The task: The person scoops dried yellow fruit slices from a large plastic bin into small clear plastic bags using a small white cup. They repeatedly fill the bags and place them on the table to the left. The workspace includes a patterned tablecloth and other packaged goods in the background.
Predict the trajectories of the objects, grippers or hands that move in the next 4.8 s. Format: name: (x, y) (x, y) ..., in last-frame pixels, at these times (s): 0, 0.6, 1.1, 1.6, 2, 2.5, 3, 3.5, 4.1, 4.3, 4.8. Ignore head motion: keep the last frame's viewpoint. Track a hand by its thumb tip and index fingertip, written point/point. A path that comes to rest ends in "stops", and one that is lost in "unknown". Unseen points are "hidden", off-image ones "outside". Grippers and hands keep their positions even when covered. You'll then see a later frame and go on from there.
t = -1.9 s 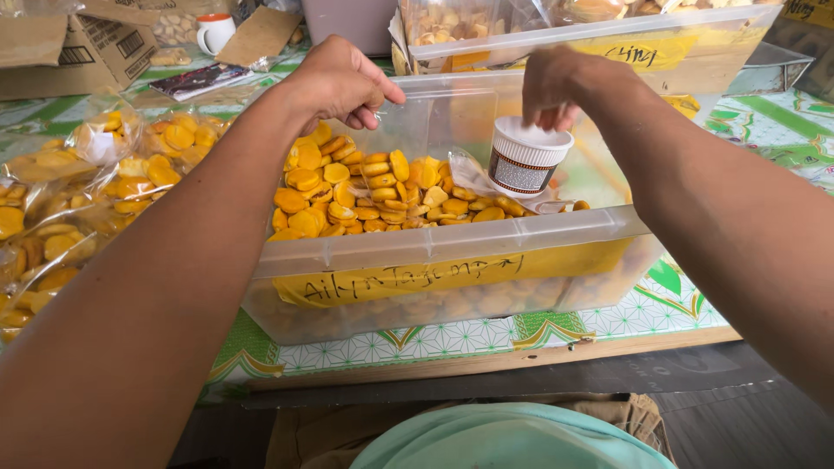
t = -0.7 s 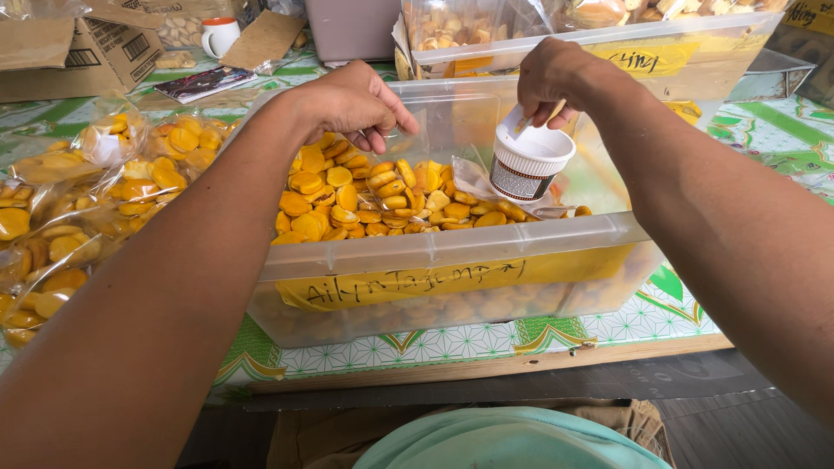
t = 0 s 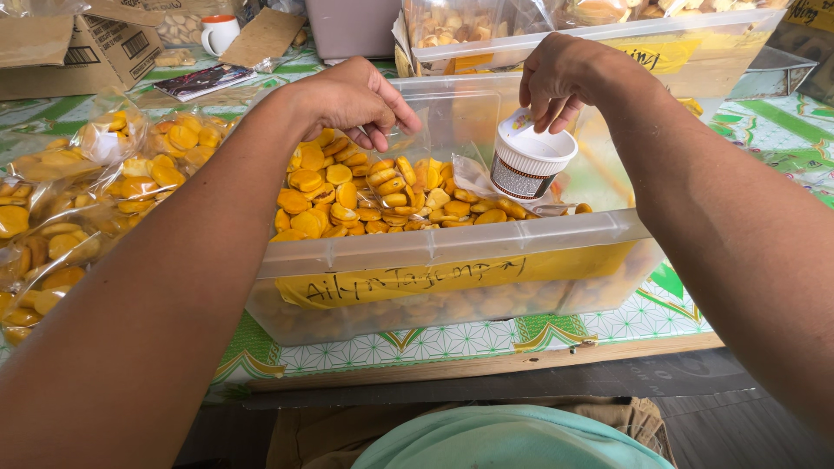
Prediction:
clear plastic bag of yellow slices: (399, 169) (404, 168) (404, 160) (397, 94) (395, 154) (198, 186) (50, 210) hidden hidden hidden hidden
clear plastic bag: hidden hidden hidden hidden hidden hidden hidden hidden (513, 197) (486, 163) (439, 105)
small white paper label: (517, 122) (477, 71) (398, 101) (361, 58) hidden hidden hidden hidden hidden hidden hidden
left hand: (389, 130)/(414, 129) (387, 116)/(412, 110) (386, 93)/(408, 87) (397, 47)/(362, 61) (369, 132)/(379, 105) unknown
right hand: (536, 117)/(527, 106) (481, 68)/(490, 64) (405, 113)/(423, 121) (411, 32)/(437, 50) (380, 72)/(392, 88) unknown

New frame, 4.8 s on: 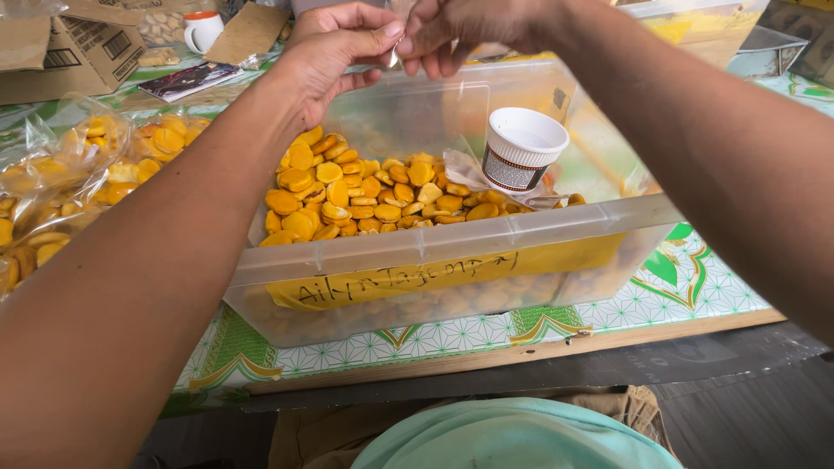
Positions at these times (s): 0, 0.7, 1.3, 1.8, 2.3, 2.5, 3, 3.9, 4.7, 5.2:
clear plastic bag: (424, 98) (390, 41) (409, 62) (311, 88) (313, 58) (309, 65) (344, 130) (402, 161) (327, 125) (324, 132)
handful of yellow slices: hidden hidden hidden hidden (279, 175) (282, 174) (402, 127) (398, 114) hidden hidden
left hand: (393, 29)/(388, 33) outside/(364, 17) outside/(342, 58) (280, 49)/(296, 54) (264, 5)/(264, 22) (283, 21)/(306, 34) (327, 94)/(346, 97) (384, 130)/(394, 118) (299, 72)/(310, 62) (302, 74)/(318, 71)
right hand: (409, 49)/(415, 60) outside outside/(450, 28) (389, 177)/(387, 177) (272, 201)/(282, 159) (283, 209)/(284, 179) (387, 111)/(382, 146) (408, 61)/(391, 110) (382, 208)/(380, 168) (386, 208)/(377, 187)

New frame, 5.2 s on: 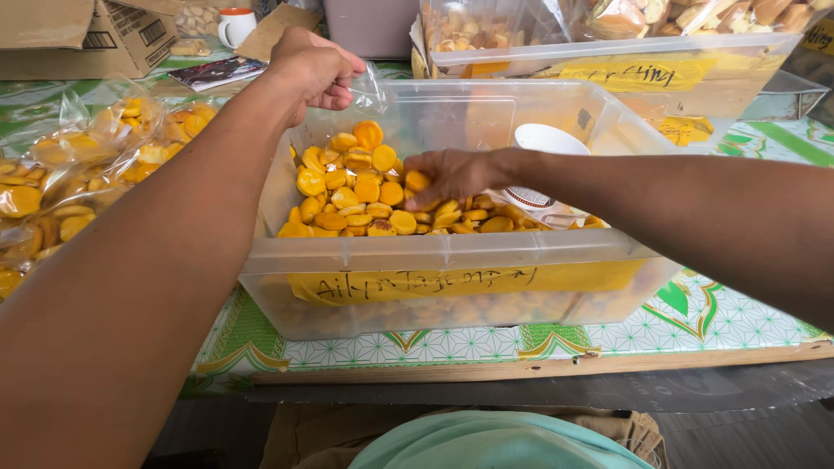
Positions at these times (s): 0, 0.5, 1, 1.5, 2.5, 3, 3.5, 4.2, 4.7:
clear plastic bag: (358, 128) (360, 130) (359, 130) (361, 131) (373, 134) (400, 149) (409, 150) (415, 150) (420, 161)
handful of yellow slices: (420, 181) (451, 146) (405, 190) (405, 173) (406, 150) (435, 92) (408, 138) hidden hidden
left hand: (343, 70)/(358, 69) (348, 73)/(362, 74) (348, 77)/(365, 76) (349, 78)/(367, 76) (361, 89)/(377, 82) (394, 126)/(412, 99) (398, 117)/(416, 93) (397, 96)/(399, 101) (394, 110)/(408, 115)
right hand: (412, 207)/(404, 186) (411, 134)/(423, 151) (396, 206)/(396, 195) (393, 190)/(385, 174) (381, 140)/(386, 152) (439, 58)/(418, 90) (457, 41)/(447, 92) (432, 103)/(432, 107) (528, 88)/(529, 88)

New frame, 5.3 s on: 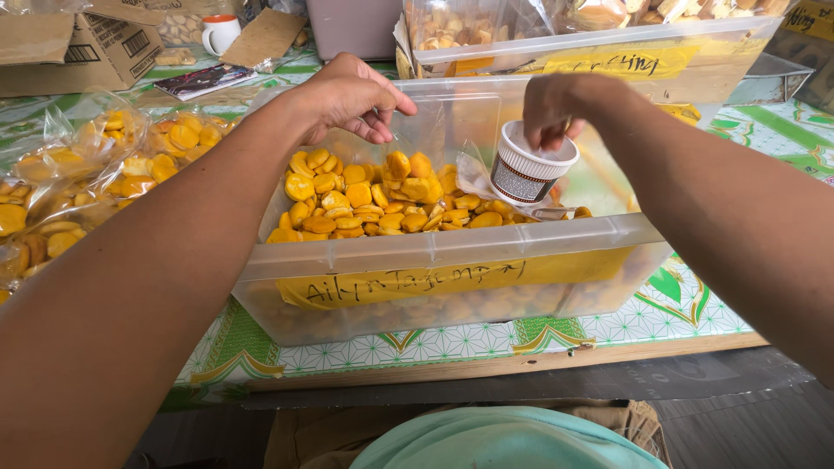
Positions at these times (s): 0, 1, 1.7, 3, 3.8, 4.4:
clear plastic bag: (412, 162) (416, 160) (417, 157) (87, 62) hidden hidden
small white paper label: hidden (534, 98) (423, 106) hidden hidden hidden
left hand: (385, 113)/(409, 109) (391, 115)/(416, 106) (400, 105)/(412, 101) (129, 61)/(117, 53) unknown
right hand: (536, 147)/(541, 147) (540, 92)/(539, 87) (431, 88)/(435, 92) (440, 52)/(460, 61) (462, 101)/(462, 109) (496, 18)/(505, 43)

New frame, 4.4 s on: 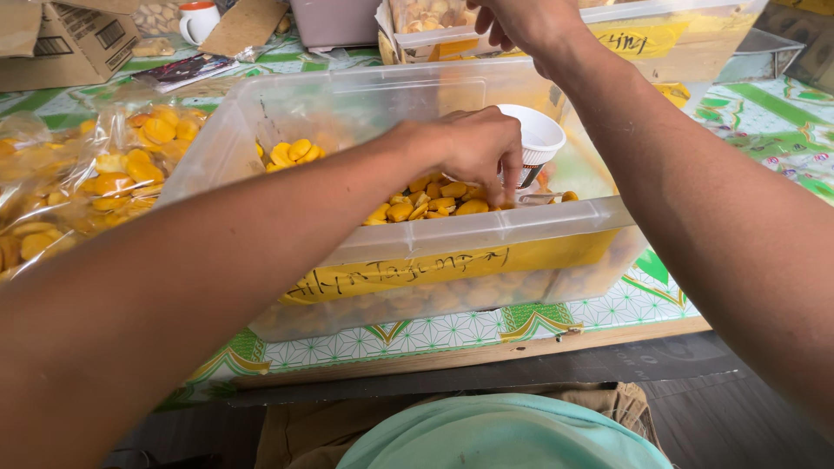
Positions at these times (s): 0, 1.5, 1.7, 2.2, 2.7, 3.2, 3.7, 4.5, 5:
clear plastic bag: (511, 198) (427, 60) (339, 90) (323, 89) (311, 102) (316, 106) (325, 120) (363, 148) (348, 137)
handful of yellow slices: hidden hidden hidden hidden (348, 191) (345, 192) (336, 77) (382, 101) (352, 151)
left hand: (493, 197)/(513, 182) outside/(352, 53) (300, 2)/(298, 46) (290, 56)/(302, 58) (270, 53)/(293, 58) (283, 60)/(303, 67) (285, 59)/(301, 57) (341, 128)/(367, 108) (327, 107)/(346, 84)
right hand: outside/(482, 24) outside/(438, 13) (395, 75)/(400, 81) (346, 227)/(319, 182) (342, 210)/(332, 190) (335, 219)/(326, 195) (331, 50)/(315, 74) (377, 66)/(364, 113) (381, 74)/(374, 83)

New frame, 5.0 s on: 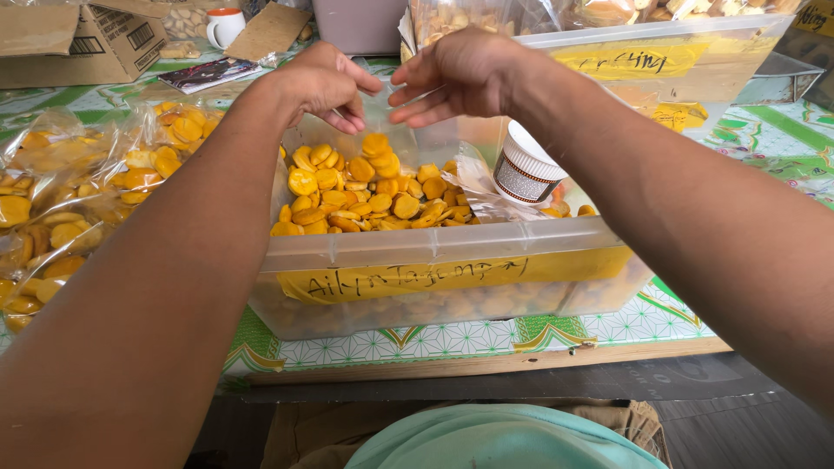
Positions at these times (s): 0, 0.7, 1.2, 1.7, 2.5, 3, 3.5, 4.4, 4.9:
clear plastic bag: (375, 141) (375, 132) (348, 113) (354, 120) (369, 136) (388, 152) (388, 146) (398, 154) (397, 154)
handful of yellow slices: (378, 154) (375, 152) (354, 136) (361, 144) (372, 154) hidden hidden hidden hidden
handful of yellow slices: hidden hidden hidden (350, 212) (389, 74) (407, 88) (379, 136) hidden hidden
left hand: (357, 111)/(376, 89) (352, 83)/(366, 72) (327, 51)/(332, 46) (326, 59)/(334, 49) (345, 66)/(354, 64) (376, 109)/(392, 94) (364, 90)/(382, 72) (377, 106)/(397, 94) (380, 98)/(401, 83)
right hand: (412, 81)/(404, 90) (394, 70)/(403, 61) (384, 156)/(380, 157) (334, 226)/(332, 201) (378, 35)/(350, 74) (408, 32)/(383, 82) (401, 116)/(402, 114) (525, 154)/(531, 149) (464, 47)/(467, 47)

